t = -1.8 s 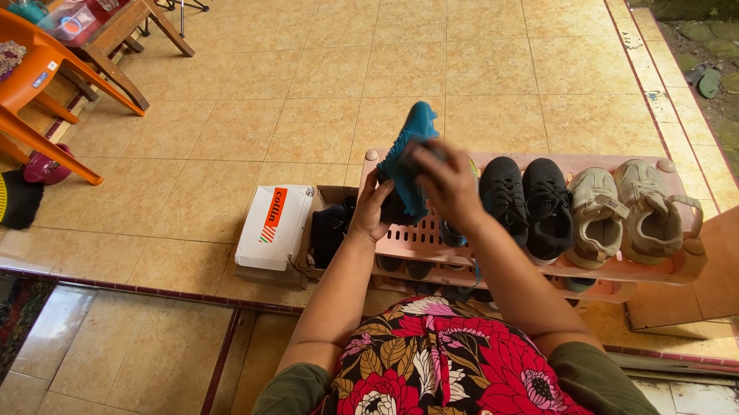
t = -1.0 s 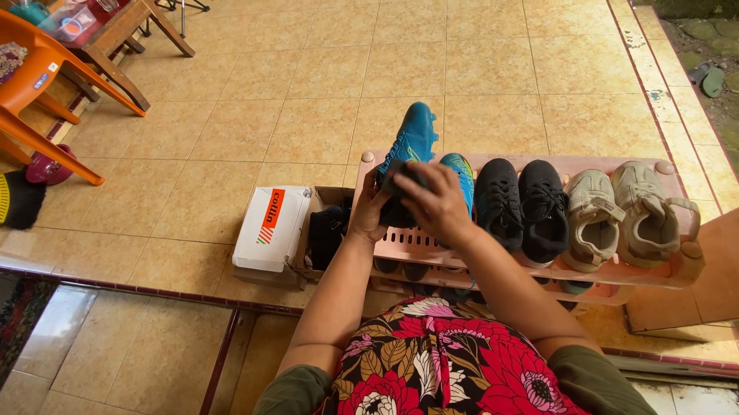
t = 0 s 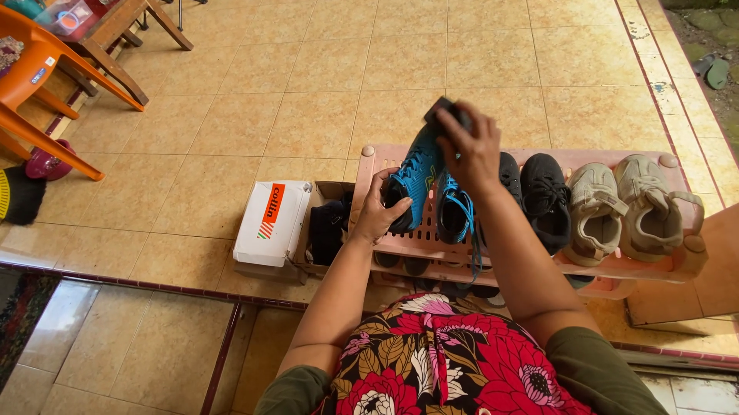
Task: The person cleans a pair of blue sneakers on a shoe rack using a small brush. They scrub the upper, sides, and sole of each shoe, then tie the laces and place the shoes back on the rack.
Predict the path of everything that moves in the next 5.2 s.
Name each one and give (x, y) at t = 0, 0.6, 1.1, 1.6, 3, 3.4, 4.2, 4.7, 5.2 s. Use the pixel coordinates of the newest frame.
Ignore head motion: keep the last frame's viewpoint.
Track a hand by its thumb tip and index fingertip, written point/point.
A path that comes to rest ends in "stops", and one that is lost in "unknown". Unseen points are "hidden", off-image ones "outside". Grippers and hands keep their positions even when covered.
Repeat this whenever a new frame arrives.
blue sneaker: (416, 175) (410, 177) (410, 184) (410, 187) (409, 195) (411, 201) (411, 172) (414, 172) (418, 179)
small black shoe brush: (446, 118) (430, 138) (426, 152) (431, 156) (423, 163) (425, 163) (409, 161) (400, 162) (462, 119)
left hand: (410, 200)/(398, 169) (406, 198)/(395, 169) (417, 206)/(411, 174) (424, 205)/(393, 178) (421, 214)/(397, 175) (421, 219)/(396, 172) (423, 208)/(396, 160) (420, 217)/(394, 166) (417, 220)/(393, 164)
right hand: (441, 137)/(439, 111) (426, 158)/(422, 132) (429, 167)/(424, 143) (424, 175)/(419, 153) (423, 179)/(416, 157) (423, 178)/(419, 156) (411, 181)/(402, 160) (403, 184)/(395, 163) (450, 138)/(454, 112)

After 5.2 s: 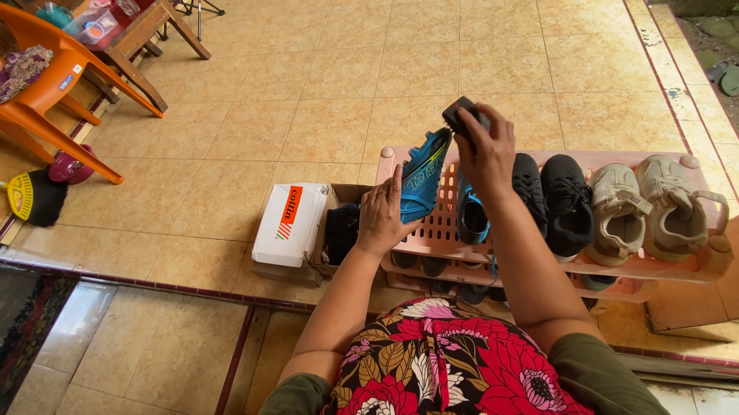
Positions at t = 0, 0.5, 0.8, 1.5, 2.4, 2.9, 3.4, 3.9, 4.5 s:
blue sneaker: (421, 179) (422, 188) (414, 184) (406, 185) (409, 189) (399, 186) (397, 185) (407, 192) (413, 196)
small black shoe brush: (464, 118) (434, 139) (441, 145) (421, 163) (431, 156) (411, 175) (420, 164) (461, 127) (459, 129)
left hand: (421, 220)/(396, 164) (422, 224)/(403, 170) (422, 220)/(391, 161) (411, 215)/(394, 173) (401, 212)/(399, 182) (373, 197)/(401, 190) (365, 190)/(398, 179) (376, 214)/(399, 188) (403, 230)/(392, 177)
right hand: (453, 137)/(456, 111) (431, 161)/(427, 137) (440, 167)/(438, 144) (420, 187)/(411, 169) (431, 177)/(424, 157) (413, 195)/(406, 176) (419, 189)/(415, 167) (457, 143)/(461, 118) (453, 150)/(455, 125)

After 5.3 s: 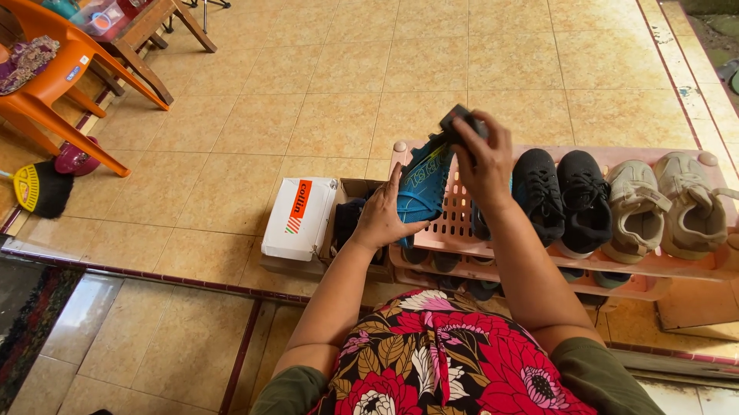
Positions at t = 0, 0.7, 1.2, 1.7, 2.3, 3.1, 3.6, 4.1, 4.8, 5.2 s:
blue sneaker: (424, 187) (425, 179) (432, 184) (424, 179) (425, 180) (424, 182) (428, 186) (424, 180) (414, 167) (416, 173)
small black shoe brush: (461, 124) (462, 126) (456, 127) (428, 150) (412, 166) (410, 162) (442, 138) (454, 130) (463, 126) (444, 137)
left hand: (427, 224)/(396, 160) (426, 219)/(403, 159) (435, 221)/(411, 159) (432, 213)/(411, 158) (433, 215)/(414, 164) (434, 219)/(414, 167) (430, 221)/(407, 162) (427, 210)/(404, 157) (404, 196)/(397, 162) (399, 192)/(405, 167)
right hand: (452, 146)/(453, 120) (454, 146)/(453, 122) (450, 145)/(448, 121) (427, 175)/(417, 154) (419, 186)/(407, 166) (413, 184)/(401, 164) (440, 163)/(435, 139) (446, 155)/(443, 129) (458, 151)/(457, 123) (442, 159)/(440, 134)

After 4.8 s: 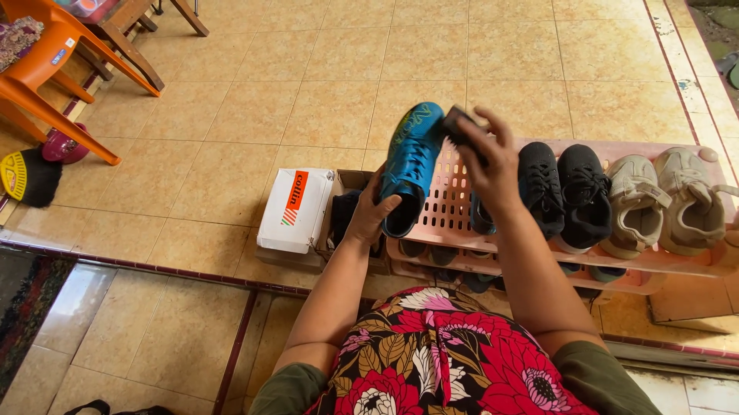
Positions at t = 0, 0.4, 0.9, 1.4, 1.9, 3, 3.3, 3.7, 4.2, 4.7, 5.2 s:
blue sneaker: (411, 167) (413, 173) (401, 160) (423, 175) (426, 184) (423, 190) (428, 190) (431, 193) (421, 172) (423, 173) (417, 160)
small black shoe brush: (462, 127) (442, 138) (409, 176) (479, 121) (464, 122) (422, 159) (459, 136) (445, 132) (426, 153) (477, 117) (424, 165)
left hand: (400, 198)/(393, 161) (396, 194)/(402, 167) (369, 175)/(400, 168) (406, 196)/(408, 169) (421, 212)/(408, 166) (436, 218)/(409, 169) (433, 221)/(409, 169) (437, 220)/(416, 170) (400, 184)/(413, 172) (394, 185)/(412, 180) (389, 158)/(415, 155)
right hand: (456, 152)/(456, 124) (440, 160)/(438, 136) (409, 200)/(405, 180) (475, 138)/(478, 113) (457, 143)/(454, 119) (423, 179)/(411, 160) (454, 156)/(450, 132) (443, 154)/(439, 130) (429, 180)/(423, 153) (471, 130)/(473, 104) (425, 186)/(419, 165)

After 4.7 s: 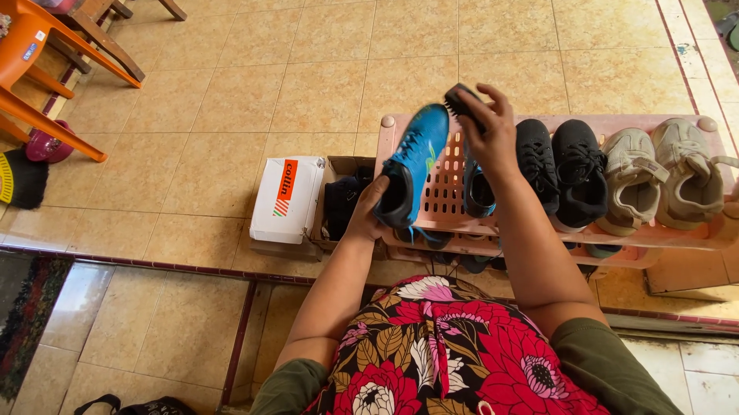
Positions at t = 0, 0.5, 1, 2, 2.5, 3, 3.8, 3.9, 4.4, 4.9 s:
blue sneaker: (412, 165) (406, 151) (400, 145) (403, 147) (408, 154) (415, 145) (403, 145) (404, 145) (400, 145) (388, 151)
small black shoe brush: (464, 105) (412, 157) (397, 177) (440, 132) (424, 132) (398, 155) (395, 170) (400, 162) (391, 189) (433, 142)
left hand: (382, 179)/(402, 172) (377, 151)/(404, 147) (374, 145)/(404, 148) (406, 171)/(383, 139) (414, 180)/(398, 148) (420, 182)/(407, 154) (373, 159)/(383, 152) (375, 161)/(386, 152) (370, 157)/(384, 155) (370, 162)/(377, 152)
right hand: (459, 118)/(460, 92) (414, 179)/(407, 158) (401, 199)/(396, 177) (438, 154)/(439, 127) (424, 155)/(416, 132) (401, 178)/(386, 156) (400, 194)/(385, 174) (404, 182)/(390, 163) (398, 206)/(382, 186) (432, 160)/(432, 134)

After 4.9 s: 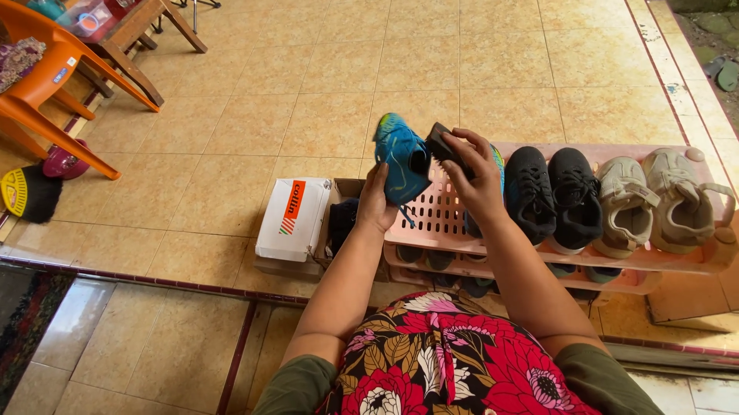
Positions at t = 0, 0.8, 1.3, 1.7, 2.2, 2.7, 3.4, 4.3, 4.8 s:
blue sneaker: (400, 158) (388, 160) (396, 156) (404, 149) (416, 153) (419, 163) (430, 176) (435, 177) (408, 140)
small black shoe brush: (445, 145) (442, 153) (445, 151) (412, 183) (424, 171) (431, 160) (436, 148) (458, 122) (405, 174)
left hand: (382, 167)/(389, 159) (380, 164)/(383, 157) (384, 162)/(395, 155) (385, 160)/(402, 153) (380, 167)/(407, 159) (390, 184)/(408, 163) (429, 208)/(414, 159) (433, 209)/(420, 160) (380, 164)/(394, 161)
right hand: (443, 163)/(444, 138) (434, 175)/(431, 155) (440, 172)/(444, 147) (410, 203)/(406, 186) (425, 186)/(421, 172) (430, 180)/(423, 160) (437, 167)/(427, 146) (456, 142)/(453, 118) (408, 198)/(398, 176)

